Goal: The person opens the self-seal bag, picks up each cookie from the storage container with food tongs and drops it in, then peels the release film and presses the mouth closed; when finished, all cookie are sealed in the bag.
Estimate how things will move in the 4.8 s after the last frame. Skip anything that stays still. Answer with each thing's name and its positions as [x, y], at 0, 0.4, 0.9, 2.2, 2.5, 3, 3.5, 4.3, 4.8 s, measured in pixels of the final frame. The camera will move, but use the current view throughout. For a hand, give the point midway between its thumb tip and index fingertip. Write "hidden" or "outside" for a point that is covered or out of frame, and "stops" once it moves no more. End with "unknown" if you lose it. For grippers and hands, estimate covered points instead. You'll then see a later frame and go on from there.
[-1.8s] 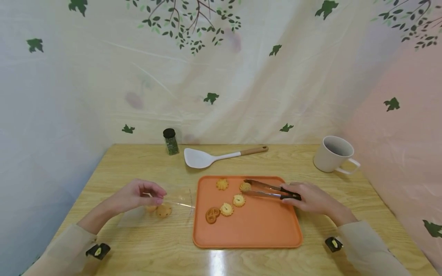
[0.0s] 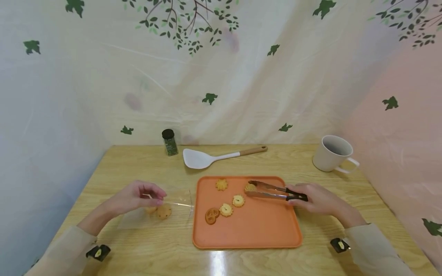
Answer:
metal tongs with black handle: [277, 192] [267, 191] [224, 198] [184, 196] [184, 195] [192, 198] [224, 196] [263, 199] [269, 202]
golden round cookie: [250, 188] [238, 188] [196, 200] hidden hidden [165, 200] stops
right hand: [287, 195] [276, 194] [235, 198] [196, 196] [197, 196] [205, 201] [235, 198] [272, 203] [278, 203]

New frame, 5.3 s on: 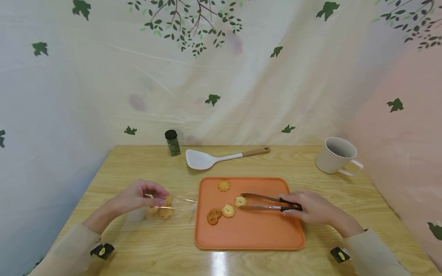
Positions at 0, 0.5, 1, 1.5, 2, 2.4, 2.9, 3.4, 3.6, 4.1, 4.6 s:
metal tongs with black handle: [271, 203] [272, 204] [272, 204] [272, 202] [268, 199] [242, 196] [214, 198] [198, 201] [192, 201] [185, 203] [187, 202]
pale swirl ring cookie: [240, 202] [240, 202] [241, 203] [240, 200] [234, 196] [210, 198] [186, 202] [171, 205] [164, 208] [156, 212] [158, 212]
right hand: [281, 205] [282, 205] [282, 206] [283, 204] [277, 201] [252, 200] [228, 203] [212, 206] [205, 205] [195, 203] [198, 204]

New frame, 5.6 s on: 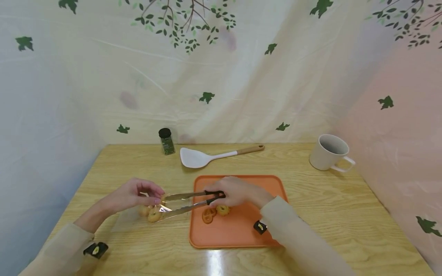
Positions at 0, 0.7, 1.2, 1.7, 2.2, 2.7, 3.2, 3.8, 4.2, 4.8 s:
metal tongs with black handle: [194, 201] [233, 200] [245, 200] [255, 205] [255, 206] [254, 206] [254, 206] [255, 205] [255, 200] [224, 199]
pale swirl ring cookie: [223, 209] [223, 209] [223, 209] [223, 209] [223, 209] [223, 208] [224, 207] [224, 205] [223, 200] [192, 201]
right hand: [210, 204] [244, 199] [255, 200] [263, 205] [264, 206] [264, 208] [264, 207] [265, 207] [265, 201] [235, 199]

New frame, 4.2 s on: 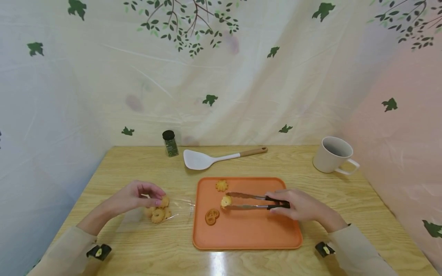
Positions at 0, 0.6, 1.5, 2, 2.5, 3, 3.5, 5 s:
metal tongs with black handle: [258, 202] [227, 200] [197, 200] [200, 196] [204, 197] [230, 189] [241, 188] [245, 195]
pale swirl ring cookie: [226, 202] [195, 203] [171, 205] [174, 201] stops
right hand: [268, 203] [238, 200] [212, 203] [216, 200] [220, 200] [241, 189] [251, 191] [255, 199]

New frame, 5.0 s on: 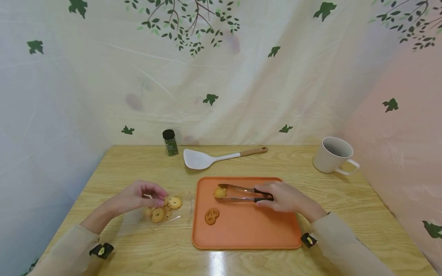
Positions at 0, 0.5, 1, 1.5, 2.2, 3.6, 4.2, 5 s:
metal tongs with black handle: [245, 195] [245, 194] [247, 194] [248, 195] [246, 193] [197, 197] [199, 198] [227, 204]
golden flower-shaped cookie: [220, 192] [221, 193] [222, 193] [222, 194] [220, 192] [171, 199] [170, 204] [170, 205]
right hand: [255, 199] [255, 201] [256, 199] [257, 199] [256, 195] [213, 200] [214, 202] [237, 203]

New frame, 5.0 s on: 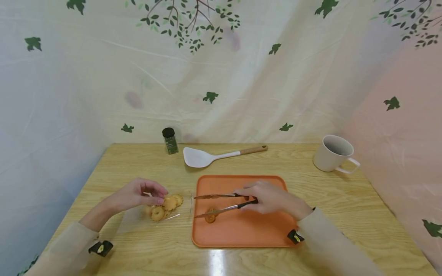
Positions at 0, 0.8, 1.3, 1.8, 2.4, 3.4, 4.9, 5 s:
metal tongs with black handle: [227, 202] [236, 208] [241, 209] [246, 210] [246, 207] [212, 194] [192, 199] [194, 198]
brown pretzel-shaped cookie: [211, 215] [211, 215] [216, 214] [218, 215] [216, 212] [183, 200] [163, 208] [164, 208]
right hand: [237, 202] [246, 208] [251, 210] [257, 211] [255, 207] [225, 199] [205, 202] [206, 202]

